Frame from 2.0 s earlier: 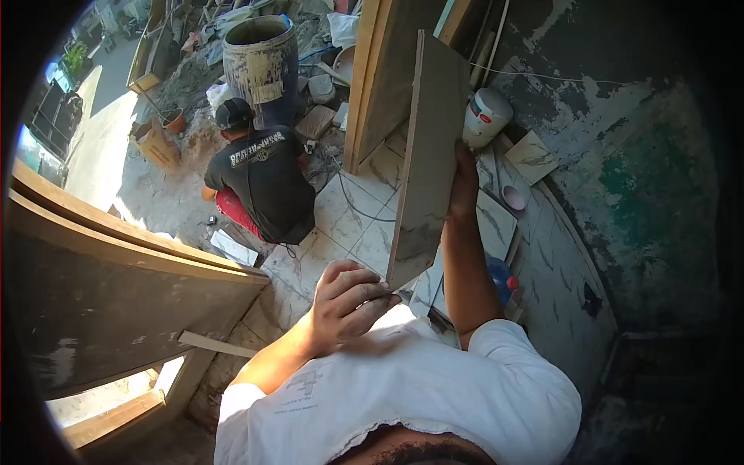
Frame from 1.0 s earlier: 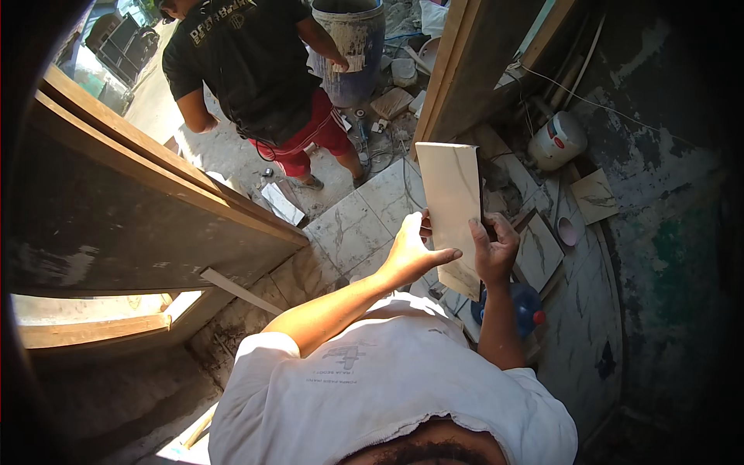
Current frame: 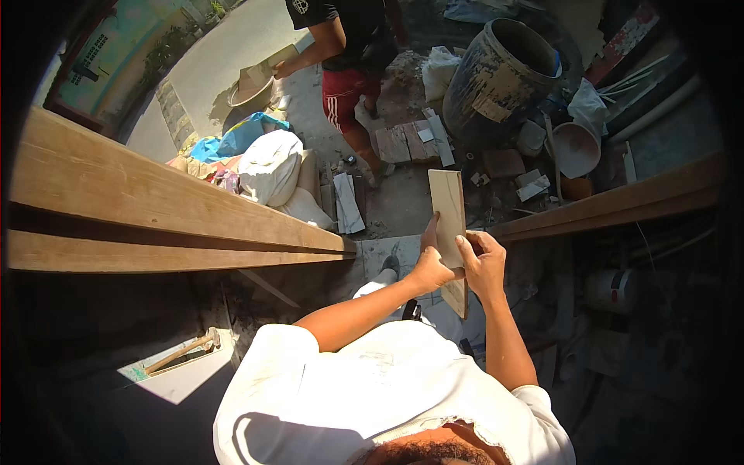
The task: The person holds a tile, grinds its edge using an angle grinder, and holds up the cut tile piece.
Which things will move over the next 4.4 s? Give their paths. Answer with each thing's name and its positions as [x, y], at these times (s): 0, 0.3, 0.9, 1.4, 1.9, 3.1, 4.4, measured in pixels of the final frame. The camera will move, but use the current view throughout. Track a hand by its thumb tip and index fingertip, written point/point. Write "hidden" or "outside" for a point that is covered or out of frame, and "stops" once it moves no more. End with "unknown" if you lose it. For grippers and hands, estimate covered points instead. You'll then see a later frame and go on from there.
white marble-patterned rectangular tile: [450, 241] [411, 166] [384, 135] [401, 143] [416, 143] [427, 145] [427, 147]
small white square tile offcut: [425, 135] [425, 135] [425, 135] [423, 132] [433, 170] [444, 178] [444, 178]
blue corded angle grinder: [463, 167] [463, 167] [463, 167] [463, 167] [463, 167] [464, 168] [485, 175]
left hand: [468, 271]/[434, 214] [430, 186]/[392, 159] [392, 143]/[367, 137] [408, 152]/[390, 142] [422, 154]/[408, 139] [433, 154]/[416, 142] [463, 192]/[473, 193]
right hand: [460, 239]/[463, 235] [466, 190]/[474, 188] [431, 148]/[440, 141] [419, 141]/[424, 132] [428, 186]/[433, 178] [454, 172]/[468, 172] [493, 178]/[486, 162]

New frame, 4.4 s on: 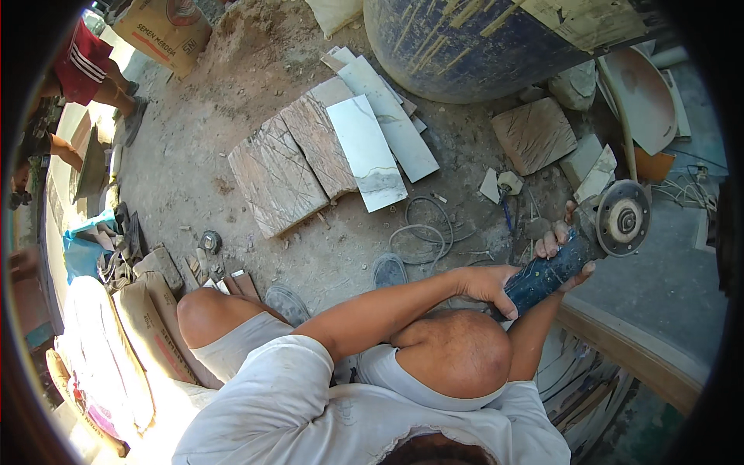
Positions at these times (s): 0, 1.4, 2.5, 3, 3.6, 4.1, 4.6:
blue corded angle grinder: [572, 253] [671, 312] [478, 214] [470, 209] [467, 209] [463, 206] [464, 204]
left hand: [512, 319]/[530, 294] [473, 292]/[477, 280] [385, 208]/[378, 167] [370, 189]/[356, 142] unknown
right hand: [601, 275]/[571, 204] [674, 305]/[677, 285] [466, 230]/[483, 197] [456, 226]/[467, 193] stops

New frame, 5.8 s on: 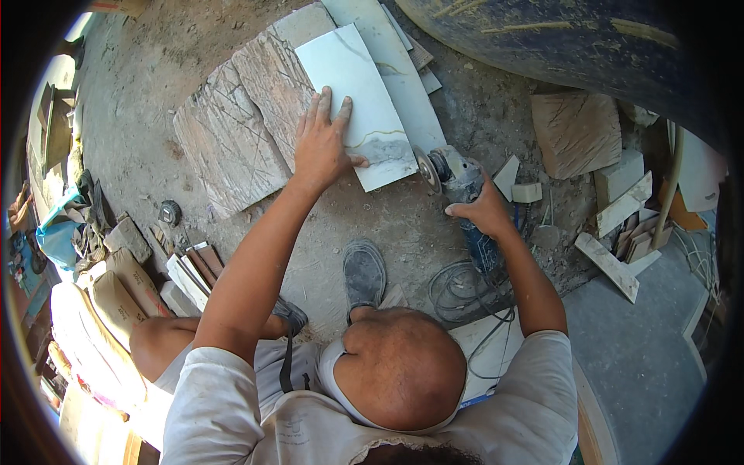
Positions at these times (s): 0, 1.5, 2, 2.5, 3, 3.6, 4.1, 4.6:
blue corded angle grinder: [468, 198] [460, 166] [459, 156] [454, 144] [450, 129] [443, 113] [439, 101] [434, 87]
right hand: [449, 211]/[471, 162] [442, 181]/[464, 134] [438, 170]/[460, 126] [434, 157]/[457, 114] [429, 142]/[451, 101] [423, 124]/[442, 82] [416, 111]/[435, 71] [413, 99]/[430, 60]

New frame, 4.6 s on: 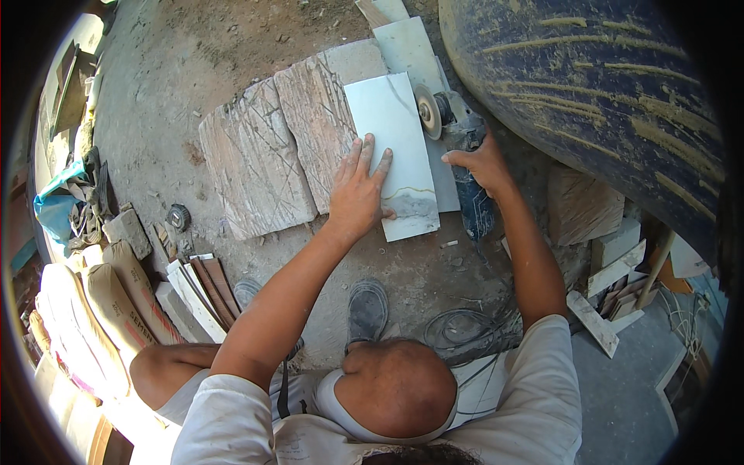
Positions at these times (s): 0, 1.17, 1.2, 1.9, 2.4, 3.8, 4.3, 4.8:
white marble-patterned rectangular tile: [393, 156] [393, 156] [393, 156] [387, 186] [388, 191] [397, 190] stops
blue corded angle grinder: [466, 148] [467, 141] [471, 146] [499, 228] [471, 209] [463, 182] [461, 175] [462, 173]
right hand: [445, 158]/[466, 118] [447, 149]/[470, 112] [450, 156]/[472, 118] [482, 236]/[506, 201] [454, 214]/[481, 179] [446, 190]/[467, 153] [441, 183]/[463, 146] unknown

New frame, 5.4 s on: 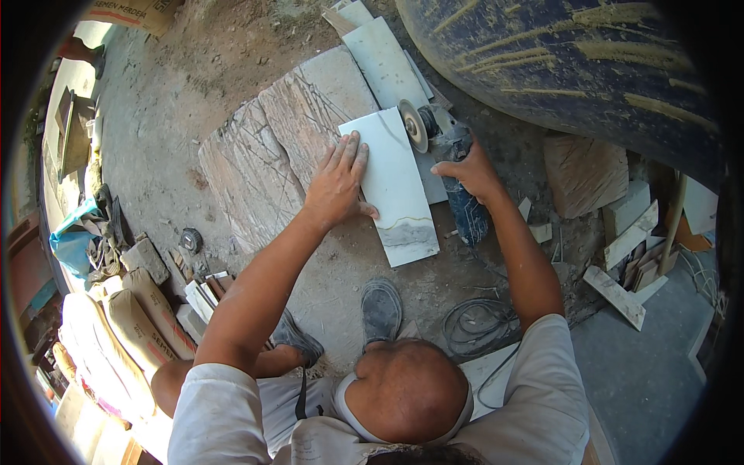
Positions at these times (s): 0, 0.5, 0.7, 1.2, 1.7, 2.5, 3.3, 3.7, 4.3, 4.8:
blue corded angle grinder: [455, 158] [455, 155] [456, 156] [455, 154] [458, 153] hidden [456, 152] [458, 161] [461, 174] [456, 152]

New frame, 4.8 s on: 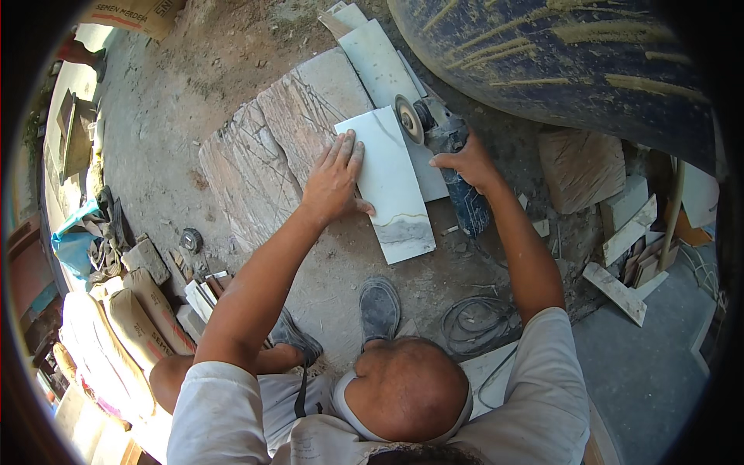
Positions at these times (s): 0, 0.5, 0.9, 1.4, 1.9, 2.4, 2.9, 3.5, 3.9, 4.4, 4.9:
blue corded angle grinder: [450, 149] [447, 149] [452, 166] [455, 187] [461, 203] [466, 218] [469, 231] [473, 243] [474, 252] [474, 257] [477, 264]
right hand: [432, 162]/[449, 123] [430, 162]/[444, 122] [435, 178]/[453, 134] [441, 199]/[463, 154] unknown

